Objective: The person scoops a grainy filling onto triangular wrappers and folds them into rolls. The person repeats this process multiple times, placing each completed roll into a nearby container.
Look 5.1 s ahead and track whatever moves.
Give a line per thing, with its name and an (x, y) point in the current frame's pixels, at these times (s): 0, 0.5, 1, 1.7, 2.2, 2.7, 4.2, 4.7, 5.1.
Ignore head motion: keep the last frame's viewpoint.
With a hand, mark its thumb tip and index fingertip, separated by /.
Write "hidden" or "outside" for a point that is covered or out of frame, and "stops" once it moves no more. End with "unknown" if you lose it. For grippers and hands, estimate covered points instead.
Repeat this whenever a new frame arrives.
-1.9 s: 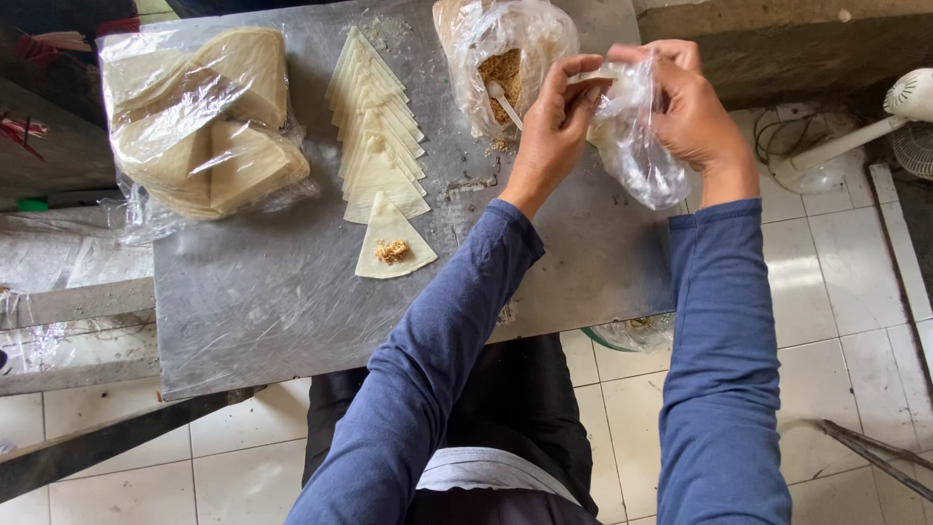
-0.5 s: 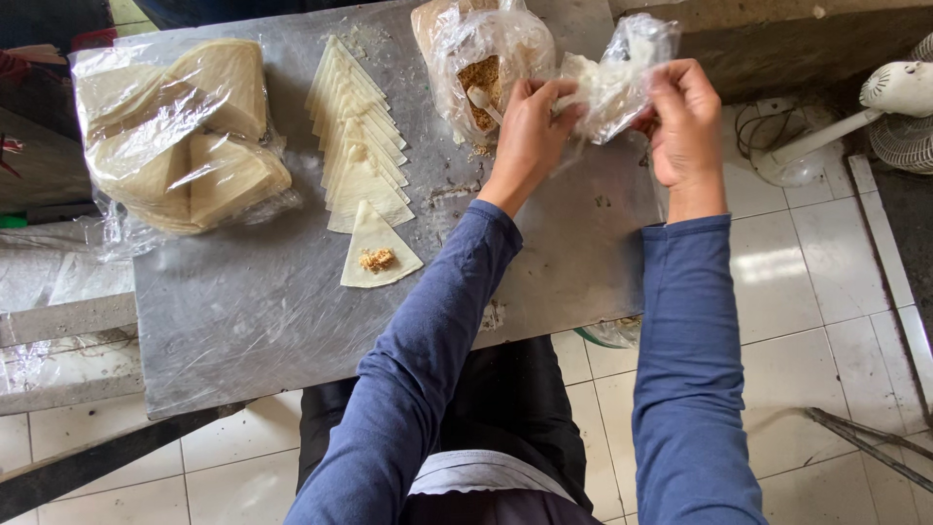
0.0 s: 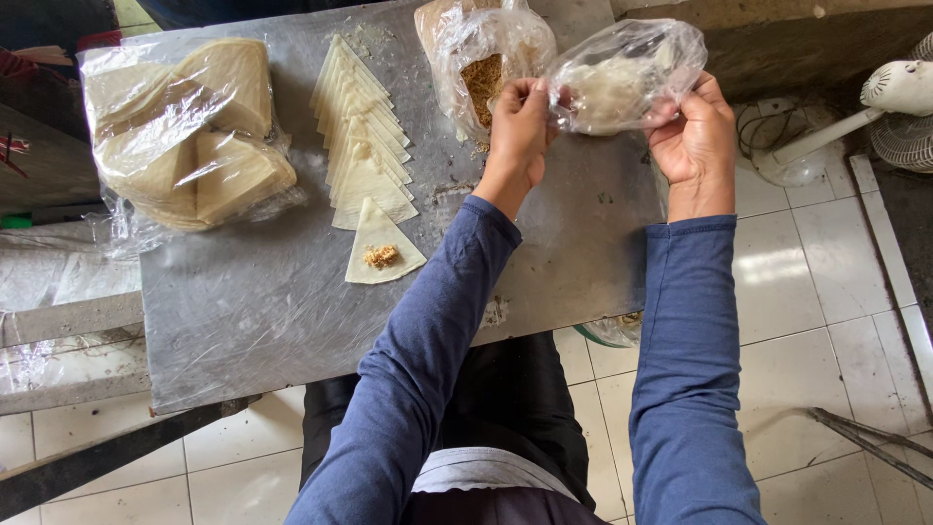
clear plastic bag of pale paste: (624, 82) (605, 103) (609, 106) (605, 106) (615, 104) (611, 96) (609, 106) (611, 100) (616, 90)
left hand: (541, 77)/(547, 85) (576, 81)/(562, 74) (543, 88)/(541, 77) (557, 92)/(573, 79) (568, 82)/(566, 63) (578, 84)/(570, 79) (571, 74)/(577, 54) (559, 85)/(567, 68) (564, 79)/(568, 72)
right hand: (675, 85)/(683, 61) (624, 100)/(638, 89) (679, 94)/(681, 73) (632, 91)/(647, 77) (669, 66)/(673, 55) (660, 73)/(648, 60) (641, 79)/(643, 73) (671, 60)/(675, 35) (607, 121)/(603, 123)

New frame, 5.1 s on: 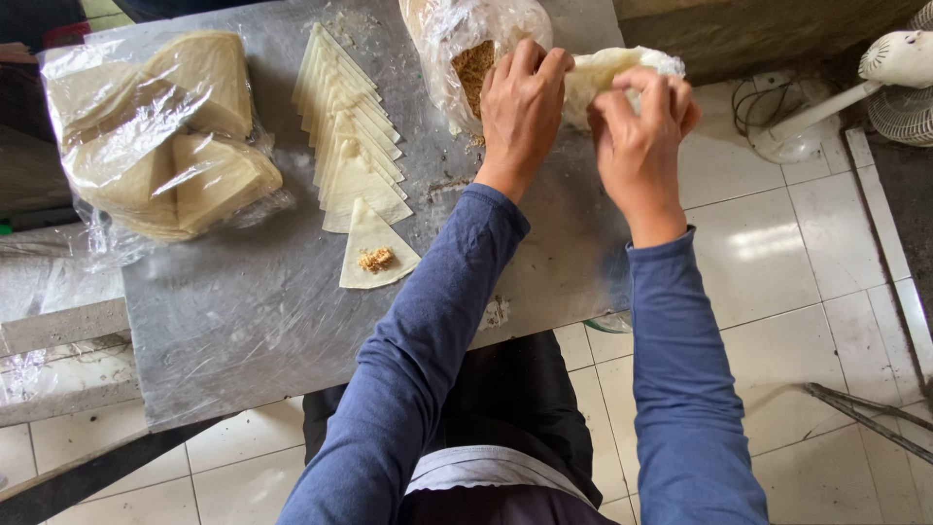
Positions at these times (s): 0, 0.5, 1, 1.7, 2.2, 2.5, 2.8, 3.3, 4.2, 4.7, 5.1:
clear plastic bag of pale paste: (612, 79) (605, 101) (601, 110) (599, 111) (600, 93) (603, 90) (598, 88) (597, 94) (596, 105) stops
left hand: (557, 68)/(561, 61) (575, 81)/(559, 60) (569, 131)/(556, 102) (526, 142)/(535, 84) (534, 132)/(566, 84) (530, 129)/(560, 82) (525, 128)/(569, 66) (521, 124)/(557, 65) (520, 148)/(530, 97) (311, 333)/(293, 304) (340, 313)/(328, 308)
right hand: (604, 112)/(600, 115) (566, 200)/(555, 179) (630, 130)/(655, 105) (640, 134)/(661, 83) (652, 85)/(651, 63) (668, 102)/(663, 39) (668, 98)/(628, 67) (667, 110)/(653, 76) (673, 137)/(672, 138) (423, 298)/(409, 283) (414, 285)/(400, 283)

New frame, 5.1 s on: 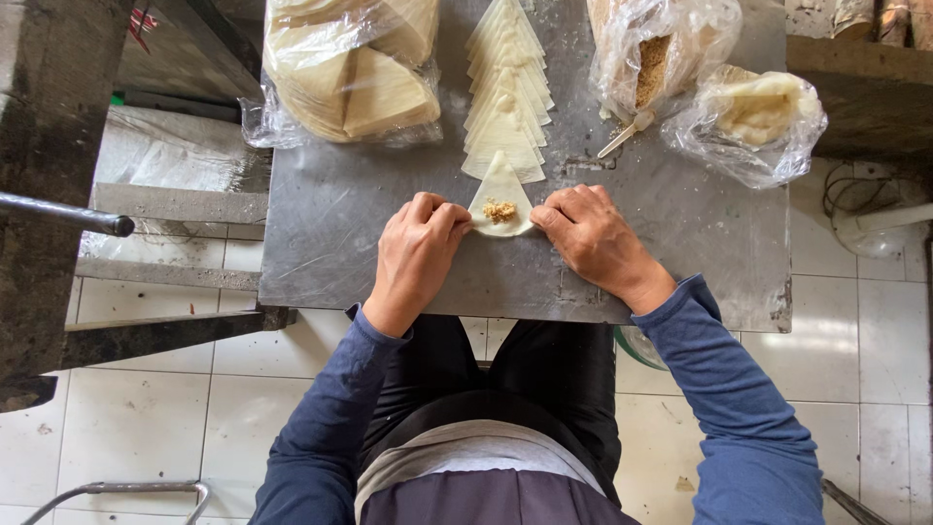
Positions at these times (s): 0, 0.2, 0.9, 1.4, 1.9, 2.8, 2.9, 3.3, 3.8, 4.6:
triangular pastry wrapper: (500, 204) (500, 202) (501, 195) (502, 190) (503, 187) (501, 187) (501, 185) (501, 190) stops
left hand: (469, 226)/(462, 218) (470, 220)/(463, 214) (489, 222)/(499, 192) (489, 216)/(486, 201) (486, 224)/(495, 204) (493, 232)/(494, 204) (491, 237)/(495, 202) (483, 221)/(495, 202) (486, 213)/(489, 197) (491, 215)/(486, 206)
right hand: (544, 223)/(535, 216) (542, 223)/(530, 213) (528, 213)/(525, 195) (517, 222)/(516, 198) (518, 221)/(509, 205) (513, 220)/(505, 202) (514, 218)/(506, 199) (515, 217)/(506, 205) (515, 205)/(510, 197) (508, 216)/(504, 204)

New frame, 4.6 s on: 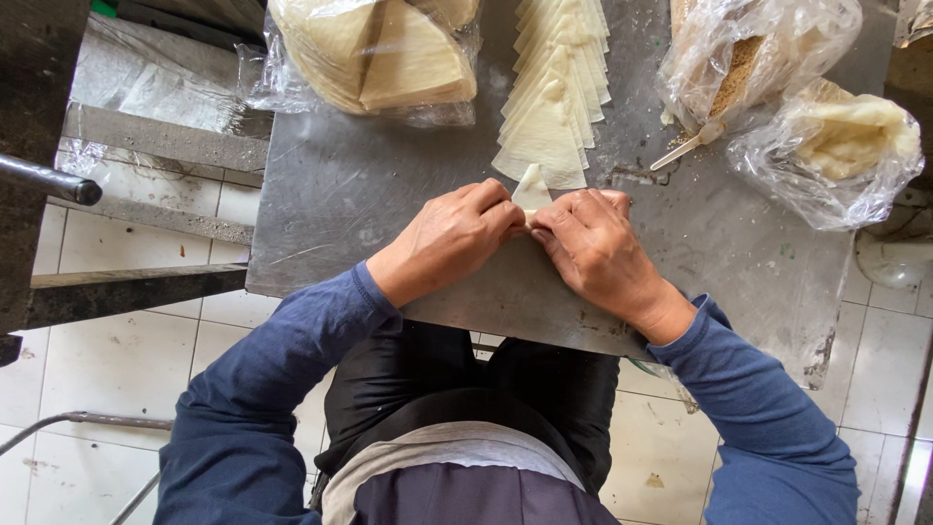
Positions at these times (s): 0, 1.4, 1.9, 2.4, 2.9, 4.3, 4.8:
left hand: (516, 232)/(512, 220) (517, 205)/(510, 193) (512, 215)/(503, 205) (506, 215)/(519, 192) (510, 207)/(514, 190) (503, 173)/(494, 155) (492, 172)/(481, 161)
right hand: (535, 235)/(534, 223) (540, 207)/(541, 196) (534, 223)/(540, 212) (532, 232)/(540, 174) (536, 215)/(539, 189) (748, 352)/(760, 355) (921, 399)/outside

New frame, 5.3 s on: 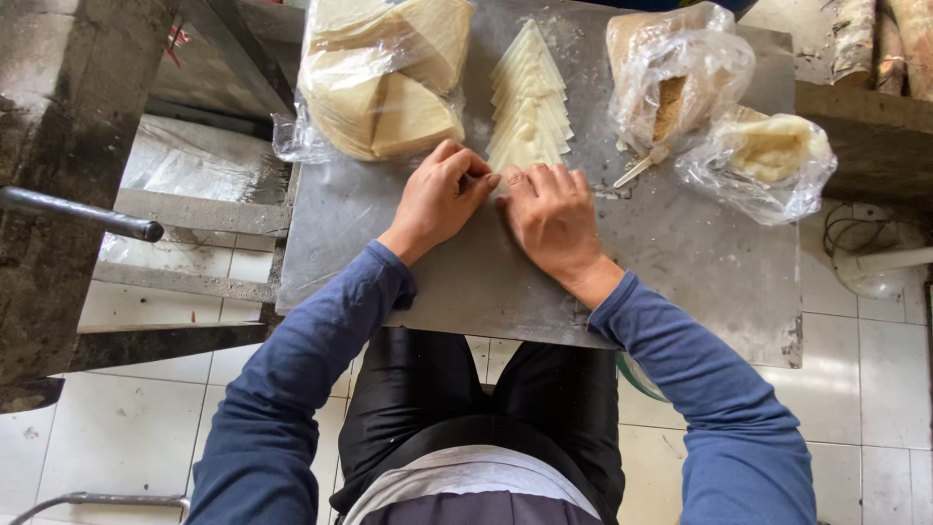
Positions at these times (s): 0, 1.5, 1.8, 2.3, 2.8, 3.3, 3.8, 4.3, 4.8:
triangular pastry wrapper: (520, 156) (536, 212) stops
small white plastic spoon: (641, 166) (641, 166) (631, 180) (648, 175) (652, 189) (710, 119) (710, 109) (673, 118) (685, 122)
left hand: (494, 179)/(481, 173) (519, 197)/(509, 172) (521, 209)/(517, 185) (521, 208)/(517, 191) stops
right hand: (504, 200)/(508, 168) (564, 197)/(562, 178) (640, 179)/(628, 159) (665, 165)/(656, 154) (645, 181)/(656, 175) (715, 130)/(722, 120) (717, 123)/(718, 116) (680, 118)/(684, 117) (694, 118)/(690, 114)

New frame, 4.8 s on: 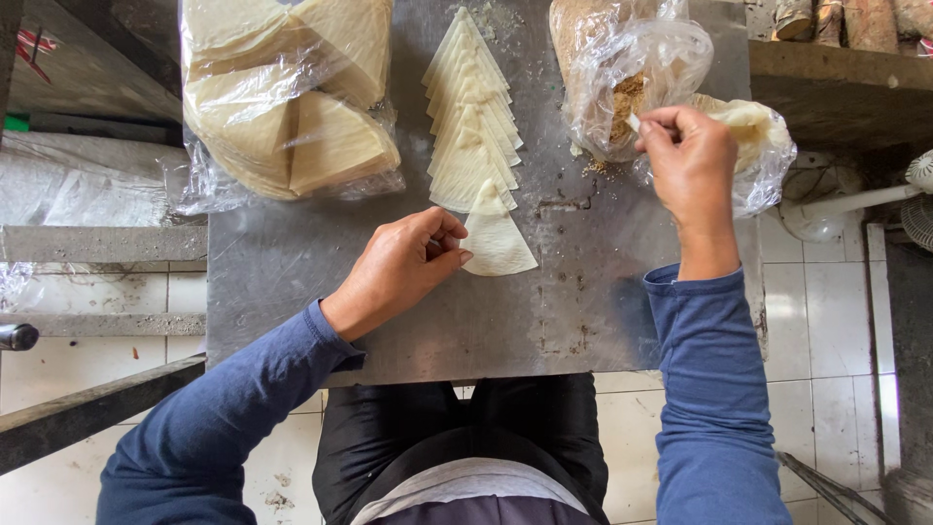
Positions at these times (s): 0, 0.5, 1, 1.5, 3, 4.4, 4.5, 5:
small white plastic spoon: (636, 124) (637, 139) (508, 238) (496, 234) (623, 124) stops
left hand: (465, 257)/(459, 236) (462, 254)/(454, 238) (457, 254)/(453, 235) (457, 252)/(452, 233) (460, 258)/(463, 241) (475, 289)/(477, 261) (472, 284)/(476, 260) (471, 273)/(478, 252)
right hand: (645, 123)/(641, 118) (660, 149)/(655, 140) (529, 246)/(522, 236) (535, 242)/(517, 230) (534, 265)/(524, 250) (502, 277)/(496, 255) (505, 282)/(497, 255) (502, 271)/(500, 252)

